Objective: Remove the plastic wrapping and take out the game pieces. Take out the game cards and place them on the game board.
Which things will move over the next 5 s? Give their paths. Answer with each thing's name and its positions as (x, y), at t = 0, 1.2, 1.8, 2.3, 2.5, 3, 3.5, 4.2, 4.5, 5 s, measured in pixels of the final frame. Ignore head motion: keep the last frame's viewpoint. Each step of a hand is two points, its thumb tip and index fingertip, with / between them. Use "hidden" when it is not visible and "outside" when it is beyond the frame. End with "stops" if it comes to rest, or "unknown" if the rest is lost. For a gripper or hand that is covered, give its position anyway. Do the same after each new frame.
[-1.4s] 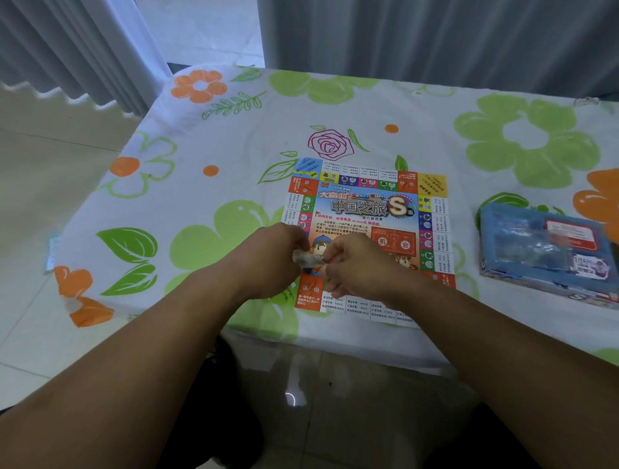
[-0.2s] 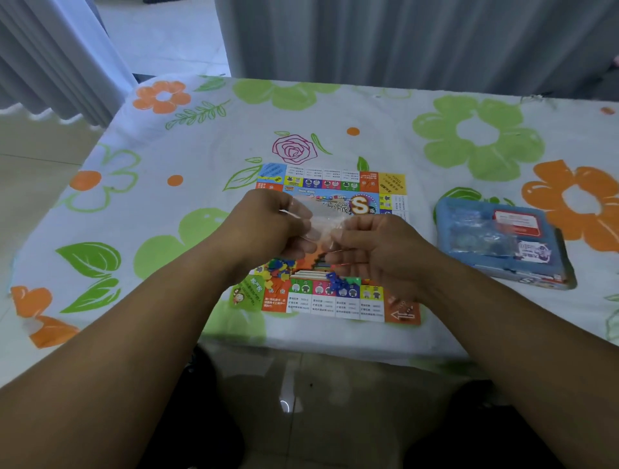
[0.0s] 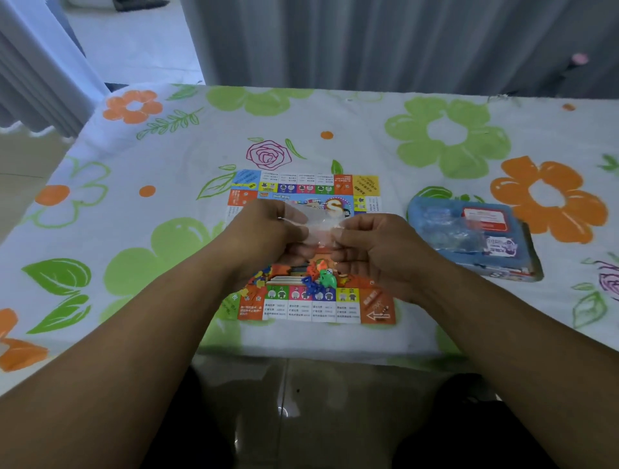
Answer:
small clear plastic bag: (317, 222) (482, 218) (489, 212) (489, 212) (489, 212) (489, 212) (489, 212) hidden hidden hidden
stack of purple and white cards: (501, 247) (501, 247) (501, 247) (498, 245) (494, 244) (485, 242) (504, 236) (467, 220) (388, 221) (292, 206)
left hand: (301, 232)/(304, 227) (432, 231)/(433, 220) (465, 257)/(484, 237) (471, 258)/(478, 245) (478, 253)/(471, 223) (469, 241)/(462, 221) (475, 239)/(468, 225) (457, 238)/(460, 184) (380, 222)/(382, 203) (283, 212)/(288, 204)
right hand: (332, 237)/(333, 233) (503, 213)/(490, 214) (511, 240)/(520, 245) (496, 245)/(505, 239) (491, 244)/(496, 236) (487, 243)/(492, 241) (509, 237)/(514, 238) (469, 215)/(474, 217) (386, 211)/(387, 217) (298, 208)/(301, 208)

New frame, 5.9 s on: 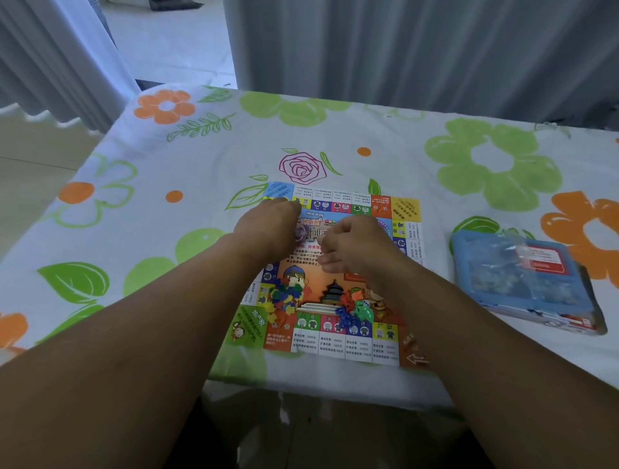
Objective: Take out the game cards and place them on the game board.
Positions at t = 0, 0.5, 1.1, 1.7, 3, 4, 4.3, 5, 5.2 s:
stack of purple and white cards: (301, 233) hidden hidden hidden (288, 230) stops
left hand: (293, 235)/(296, 210) (298, 241)/(317, 208) (295, 239)/(315, 222) (322, 240)/(324, 194) (511, 272)/(517, 243) (518, 256)/(520, 245) (513, 261)/(514, 242) (529, 259)/(522, 231) (531, 255)/(519, 244)
right hand: (323, 243)/(325, 243) (329, 239)/(327, 240) (337, 238)/(337, 240) (368, 237)/(369, 240) (550, 264)/(552, 265) (545, 259)/(565, 255) (537, 258)/(559, 255) stops

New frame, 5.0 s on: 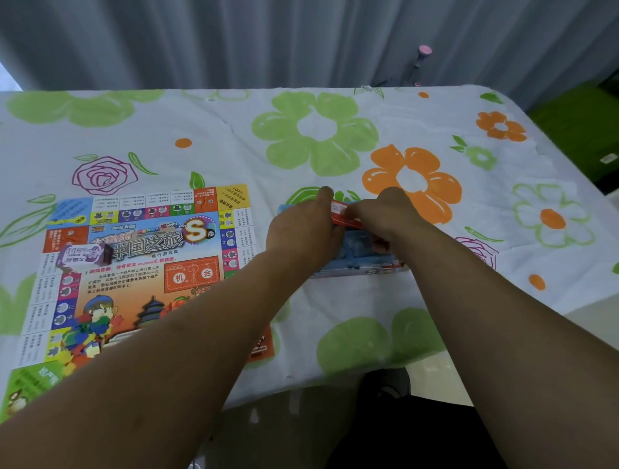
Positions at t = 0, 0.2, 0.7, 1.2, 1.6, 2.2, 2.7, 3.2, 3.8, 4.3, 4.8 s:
stack of red cards: (347, 215) (349, 215) (351, 210) (357, 204) (331, 213) (240, 230) (190, 237) (190, 238) (201, 239) (186, 241) (186, 241)
left hand: (338, 220)/(329, 195) (338, 216)/(330, 208) (336, 210)/(326, 216) (344, 220)/(333, 196) (320, 234)/(317, 189) (223, 248)/(225, 230) (178, 256)/(176, 228) (174, 254)/(171, 222) (189, 241)/(183, 197) (281, 240)/(270, 213) (296, 245)/(292, 227)
right hand: (345, 212)/(361, 214) (349, 213)/(363, 214) (358, 203)/(370, 204) (363, 207)/(371, 202) (336, 215)/(339, 201) (233, 227)/(230, 217) (204, 233)/(194, 228) (206, 235)/(201, 227) (216, 224)/(218, 228) (312, 205)/(316, 210) (372, 224)/(381, 215)

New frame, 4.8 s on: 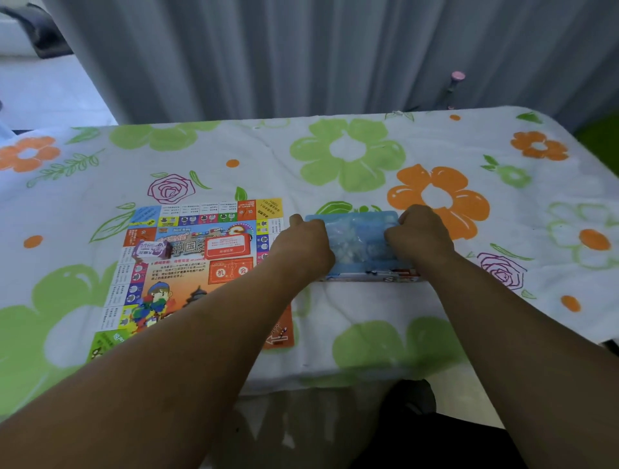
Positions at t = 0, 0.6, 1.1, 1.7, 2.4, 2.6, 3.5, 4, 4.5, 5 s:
blue plastic tray: (360, 242) (388, 230) (451, 233) (474, 243) (459, 240) (454, 246) (427, 250) hidden hidden hidden
printed cardboard game box: (368, 276) (368, 276) (368, 276) (370, 253) (355, 259) (352, 260) (360, 263) stops
left hand: (319, 249)/(316, 234) (347, 235)/(341, 218) (401, 233)/(388, 215) (432, 261)/(417, 246) (410, 289)/(401, 228) (411, 287)/(399, 224) (417, 292)/(410, 215) (424, 288)/(413, 212) (423, 284)/(412, 212) (427, 282)/(409, 198)
right hand: (391, 235)/(401, 228) (421, 214)/(428, 220) (489, 235)/(486, 231) (527, 247)/(527, 242) (507, 247)/(508, 239) (499, 247)/(496, 241) (444, 244)/(433, 235) (425, 241)/(436, 243) (438, 262)/(427, 252) (433, 237)/(427, 243)

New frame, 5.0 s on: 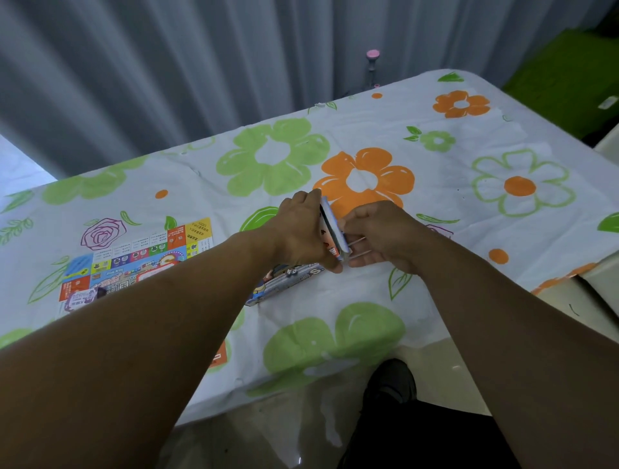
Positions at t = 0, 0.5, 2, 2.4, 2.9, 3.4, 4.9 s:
printed cardboard game box: (290, 266) (290, 266) (306, 252) (307, 252) (309, 244) (297, 249) (304, 242)
left hand: (343, 270)/(318, 191) (344, 271)/(324, 204) (304, 227)/(279, 214) (278, 241)/(254, 230) (292, 237)/(259, 228) (253, 248)/(223, 233) (132, 300)/(140, 267)
right hand: (338, 225)/(337, 231) (339, 228)/(342, 231) (354, 233)/(361, 238) (353, 238)/(361, 231) (353, 237)/(361, 236) (299, 224)/(307, 228) (169, 272)/(175, 265)

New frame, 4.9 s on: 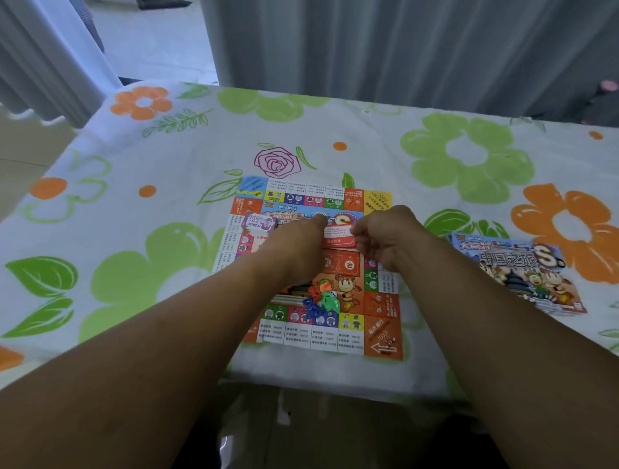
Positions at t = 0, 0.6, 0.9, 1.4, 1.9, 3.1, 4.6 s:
stack of red cards: (339, 236) (337, 234) (334, 230) (347, 233) (343, 237) (327, 238) (308, 235)
single red card: hidden hidden hidden hidden hidden (331, 220) (349, 227)
left hand: (317, 250)/(327, 218) (318, 251)/(328, 226) (312, 237)/(314, 201) (322, 237)/(325, 226) (324, 233)/(333, 226) (307, 232)/(319, 226) (295, 223)/(301, 226)
right hand: (351, 235)/(356, 231) (350, 230)/(351, 226) (350, 229)/(351, 224) (366, 235)/(367, 224) (356, 235)/(365, 228) (367, 219)/(363, 218) (361, 223)/(360, 230)

